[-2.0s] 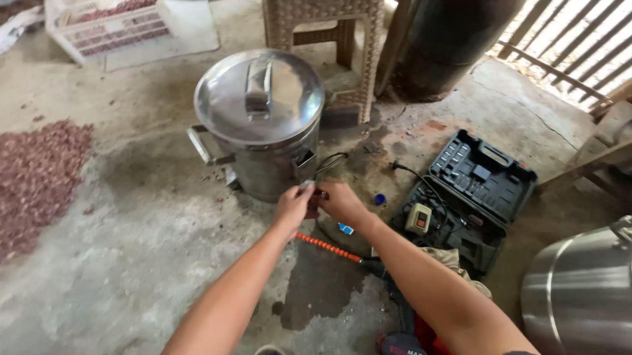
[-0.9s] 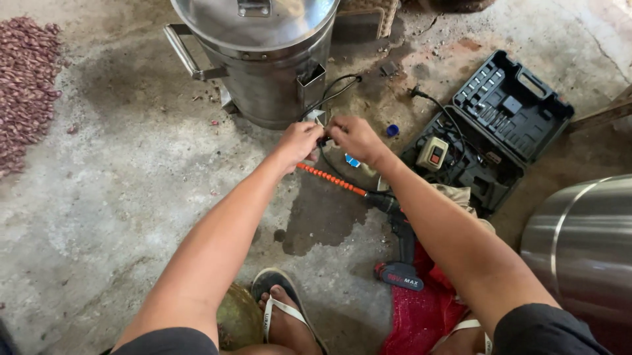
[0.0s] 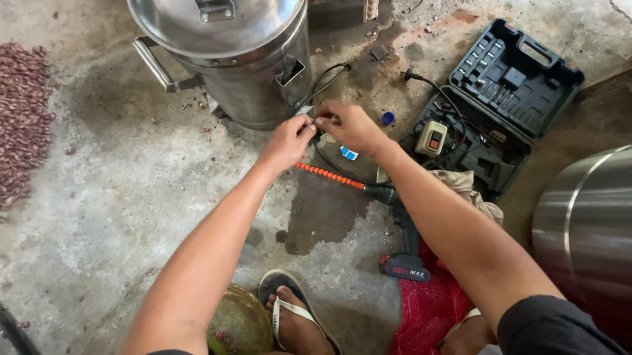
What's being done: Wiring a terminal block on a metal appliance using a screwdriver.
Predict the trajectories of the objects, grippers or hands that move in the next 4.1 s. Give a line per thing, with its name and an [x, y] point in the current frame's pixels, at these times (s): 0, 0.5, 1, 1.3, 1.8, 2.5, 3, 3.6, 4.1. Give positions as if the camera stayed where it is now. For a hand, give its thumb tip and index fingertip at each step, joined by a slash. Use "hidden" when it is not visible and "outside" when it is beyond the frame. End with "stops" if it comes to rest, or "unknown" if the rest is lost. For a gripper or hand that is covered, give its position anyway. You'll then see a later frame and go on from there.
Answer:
yellow-handled screwdriver: hidden hidden [377, 112] [370, 110] [360, 132] [347, 160] [350, 158] [344, 168] [337, 171]
left hand: [312, 129]/[315, 133] [310, 125]/[312, 131] [310, 121]/[309, 129] [306, 119]/[307, 126] [308, 126]/[310, 132] [311, 133]/[311, 133] [317, 122]/[320, 113] [318, 110]/[316, 112] [303, 115]/[300, 118]
right hand: [317, 123]/[318, 118] [317, 126]/[322, 128] [312, 113]/[324, 111] [307, 109]/[318, 107] [318, 112]/[320, 112] [316, 121]/[313, 115] [323, 110]/[320, 114] [315, 114]/[316, 121] [304, 120]/[305, 134]

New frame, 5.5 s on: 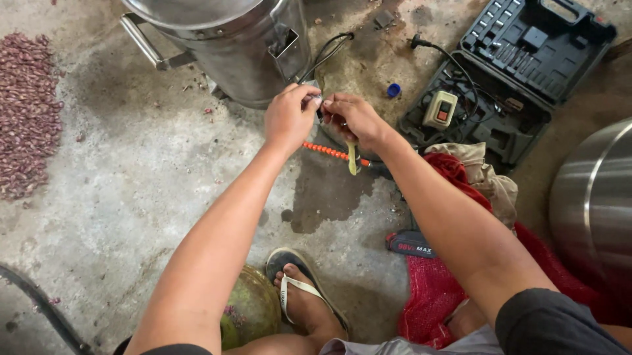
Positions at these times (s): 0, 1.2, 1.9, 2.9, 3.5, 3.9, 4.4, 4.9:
yellow-handled screwdriver: [353, 156] [356, 150] hidden hidden hidden [351, 148] [361, 139] [370, 130]
left hand: [317, 103]/[320, 97] [304, 92]/[308, 95] [311, 84]/[314, 95] [311, 94]/[313, 100] stops
right hand: [328, 104]/[325, 111] [326, 100]/[323, 107] [344, 92]/[341, 76] [357, 95]/[353, 84] [326, 91]/[333, 93] [322, 90]/[324, 103] [323, 99]/[325, 105] [325, 89]/[328, 97]

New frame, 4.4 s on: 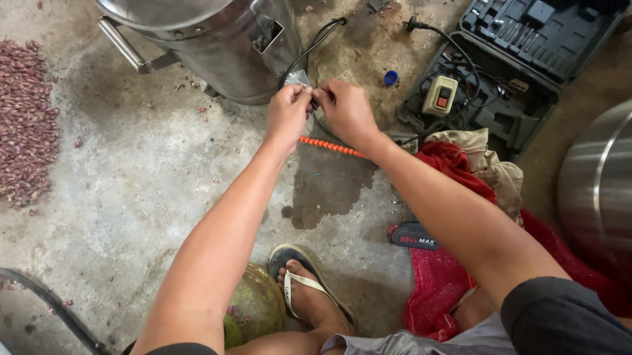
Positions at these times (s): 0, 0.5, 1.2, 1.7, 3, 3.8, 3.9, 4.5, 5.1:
yellow-handled screwdriver: [359, 133] [368, 123] [380, 78] hidden [373, 87] [383, 79] [378, 72] [354, 141] hidden
left hand: [312, 87]/[315, 94] [307, 90]/[311, 93] [305, 93]/[311, 94] [308, 93]/[310, 96] [305, 93]/[308, 98] [304, 94]/[310, 99] [303, 98]/[309, 99] [308, 97]/[309, 102] [306, 88]/[308, 92]
right hand: [318, 93]/[320, 100] [319, 83]/[322, 91] [315, 84]/[312, 81] [330, 79]/[329, 70] [316, 87]/[311, 79] [318, 89]/[303, 80] [318, 86]/[306, 84] [325, 72]/[331, 96] [333, 79]/[333, 71]

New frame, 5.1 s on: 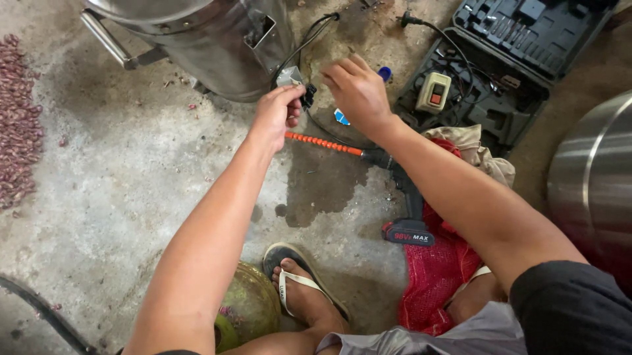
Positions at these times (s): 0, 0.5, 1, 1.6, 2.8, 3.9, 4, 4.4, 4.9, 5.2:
black terminal block: [308, 96] [306, 98] [304, 100] [305, 100] [309, 95] [303, 96] [303, 94] [304, 95] [293, 101] [277, 104]
small metal mounting plate: [289, 77] [289, 77] [289, 77] [289, 77] [289, 77] [289, 77] [289, 77] [287, 83] [281, 91] [277, 85]
left hand: [298, 88]/[301, 92] [296, 90]/[300, 94] [298, 92]/[301, 92] [300, 95]/[304, 94] [309, 90]/[307, 92] [283, 101]/[276, 99] [282, 98]/[274, 102] [298, 91]/[289, 93] [296, 119]/[266, 91] [273, 120]/[269, 89]
right hand: [326, 79]/[325, 71] [307, 79]/[306, 73] [307, 70]/[313, 97] [309, 82]/[310, 83] [315, 100]/[310, 104] [310, 94]/[308, 105] [307, 91]/[306, 99] [311, 90]/[309, 94] [307, 81]/[306, 86] [297, 89]/[295, 93]

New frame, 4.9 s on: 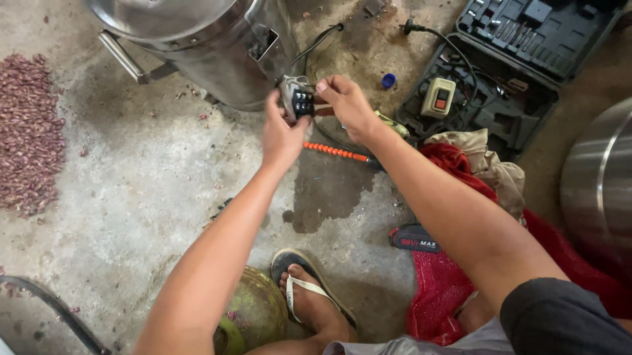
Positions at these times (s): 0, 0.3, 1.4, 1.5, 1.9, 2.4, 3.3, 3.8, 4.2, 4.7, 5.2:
black terminal block: [303, 103] [287, 107] [288, 109] [286, 109] [282, 116] [284, 114] [282, 113] [283, 113] [287, 110] [290, 109] [292, 117]
black cable with wire ends: [314, 45] [314, 50] [313, 55] [312, 54] [312, 52] [316, 56] [312, 57] stops
left hand: [306, 121]/[277, 94] [283, 122]/[279, 92] [299, 125]/[285, 93] [297, 124]/[282, 94] [293, 125]/[281, 107] [290, 127]/[278, 102] [291, 126]/[280, 98] [292, 127]/[280, 102] [296, 124]/[285, 96] [296, 121]/[289, 93] [297, 128]/[289, 109]
right hand: [316, 84]/[316, 88] [306, 91]/[305, 95] [309, 87]/[308, 90] [308, 87]/[307, 91] [304, 94]/[308, 97] [295, 105]/[294, 102] [295, 103]/[294, 100] [293, 105]/[295, 102] [294, 101]/[295, 97] [299, 98]/[295, 94] [298, 102]/[296, 100]

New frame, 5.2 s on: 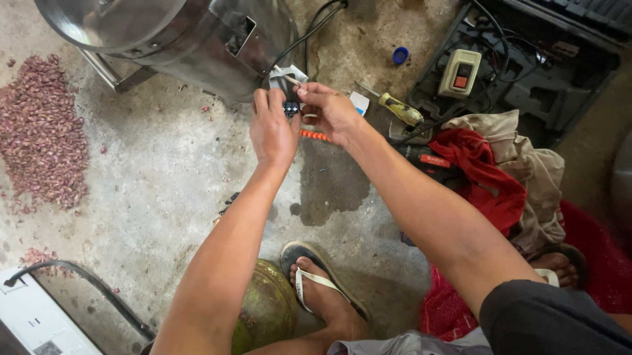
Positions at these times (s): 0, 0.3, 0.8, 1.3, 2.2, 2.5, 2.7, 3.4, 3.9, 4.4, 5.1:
left hand: [299, 118]/[284, 102] [299, 118]/[284, 97] [299, 114]/[281, 96] [302, 112]/[284, 92] [298, 111]/[285, 89] [300, 111]/[284, 88] [299, 111]/[286, 87] [298, 112]/[286, 86] [300, 117]/[285, 96] [299, 116]/[284, 97] [297, 111]/[292, 88]
right hand: [296, 91]/[295, 87] [298, 93]/[298, 87] [299, 94]/[296, 89] [297, 90]/[296, 85] [295, 89]/[295, 83] [296, 88]/[297, 83] [294, 88]/[295, 81] [296, 89]/[294, 82] [297, 90]/[296, 87] [298, 93]/[296, 92] [294, 114]/[296, 105]

